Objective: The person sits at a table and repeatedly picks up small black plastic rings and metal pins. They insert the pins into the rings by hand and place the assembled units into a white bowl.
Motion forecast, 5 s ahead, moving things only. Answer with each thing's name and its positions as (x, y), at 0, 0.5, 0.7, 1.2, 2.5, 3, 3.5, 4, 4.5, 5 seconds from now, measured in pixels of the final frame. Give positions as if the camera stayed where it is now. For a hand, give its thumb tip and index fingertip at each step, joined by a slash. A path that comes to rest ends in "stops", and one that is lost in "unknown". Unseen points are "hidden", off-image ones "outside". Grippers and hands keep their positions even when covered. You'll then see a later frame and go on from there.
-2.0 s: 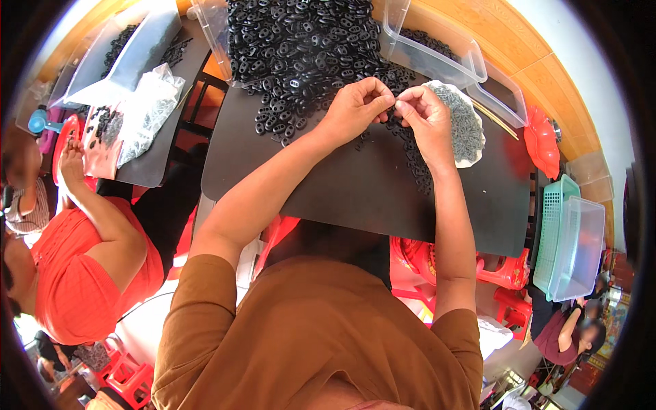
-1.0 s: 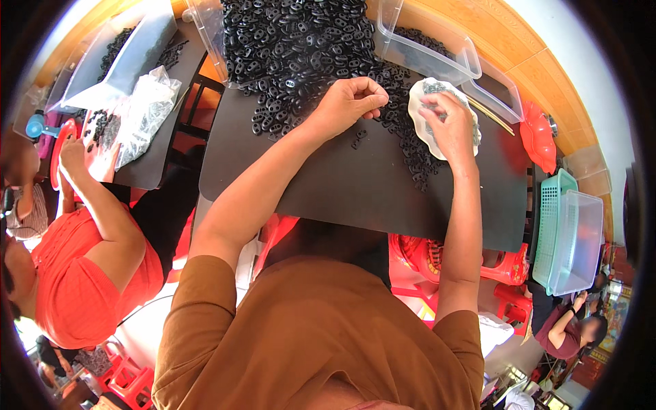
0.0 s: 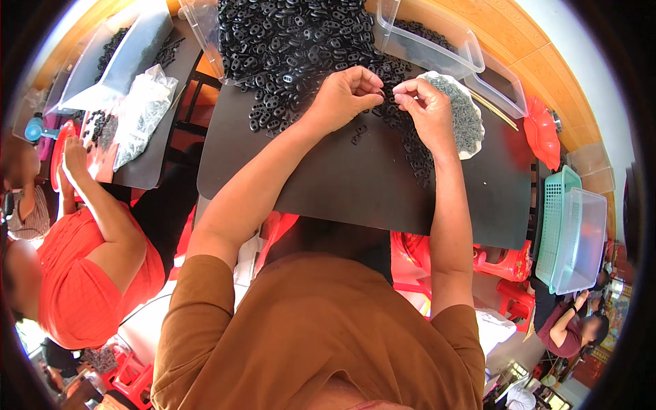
small black plastic insert: (382, 92) (385, 99) (384, 101) (385, 101) (408, 87) (410, 89) (390, 92) (387, 93) (382, 97) hidden
left hand: (381, 100)/(378, 89) (380, 104)/(377, 92) (380, 105)/(378, 94) (379, 106)/(380, 96) (390, 106)/(394, 91) (382, 100)/(381, 91) (375, 89)/(378, 81) (373, 85)/(377, 78) (371, 90)/(374, 80) (373, 94)/(374, 85)
right hand: (398, 96)/(397, 92) (391, 100)/(393, 97) (390, 103)/(392, 100) (390, 103)/(391, 98) (413, 86)/(415, 86) (414, 87)/(413, 85) (391, 94)/(393, 88) (389, 97)/(389, 90) (382, 104)/(385, 98) (381, 102)/(389, 92)

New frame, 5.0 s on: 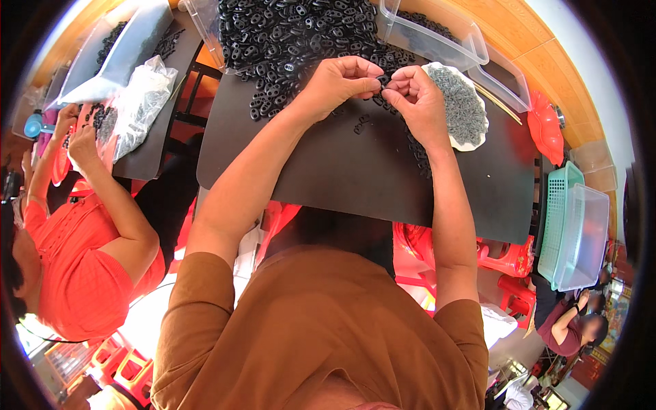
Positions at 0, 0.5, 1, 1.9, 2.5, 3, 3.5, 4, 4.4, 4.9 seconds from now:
black oval plastic ring: (383, 80) (383, 79) (383, 79) (380, 86) (378, 103) (378, 100) (378, 103) (377, 107) stops
left hand: (376, 83)/(378, 75) (374, 80)/(376, 72) (376, 84)/(379, 76) (375, 89)/(378, 80) (371, 103)/(376, 98) (371, 100)/(377, 95) (369, 103)/(374, 98) stops
right hand: (385, 91)/(392, 81) (386, 89)/(393, 81) (385, 89)/(392, 82) (381, 92)/(387, 84) (376, 109)/(382, 95) (381, 105)/(386, 98) (382, 107)/(387, 103) stops

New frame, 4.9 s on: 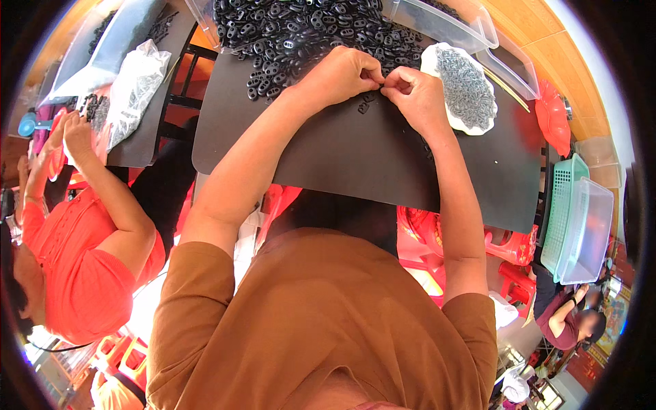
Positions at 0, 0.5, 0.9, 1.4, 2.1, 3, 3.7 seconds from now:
small black plastic insert: hidden hidden hidden hidden (376, 99) (380, 97) (396, 67)
left hand: (374, 85)/(376, 78) (375, 86)/(378, 80) (374, 86)/(376, 82) (370, 79)/(373, 74) (372, 98)/(374, 91) (375, 103)/(380, 93) (393, 66)/(396, 61)
right hand: (385, 91)/(390, 86) (386, 87)/(388, 83) (384, 90)/(387, 86) (436, 23)/(436, 25) (442, 85)/(440, 77) (445, 81)/(438, 77) (450, 70)/(445, 64)

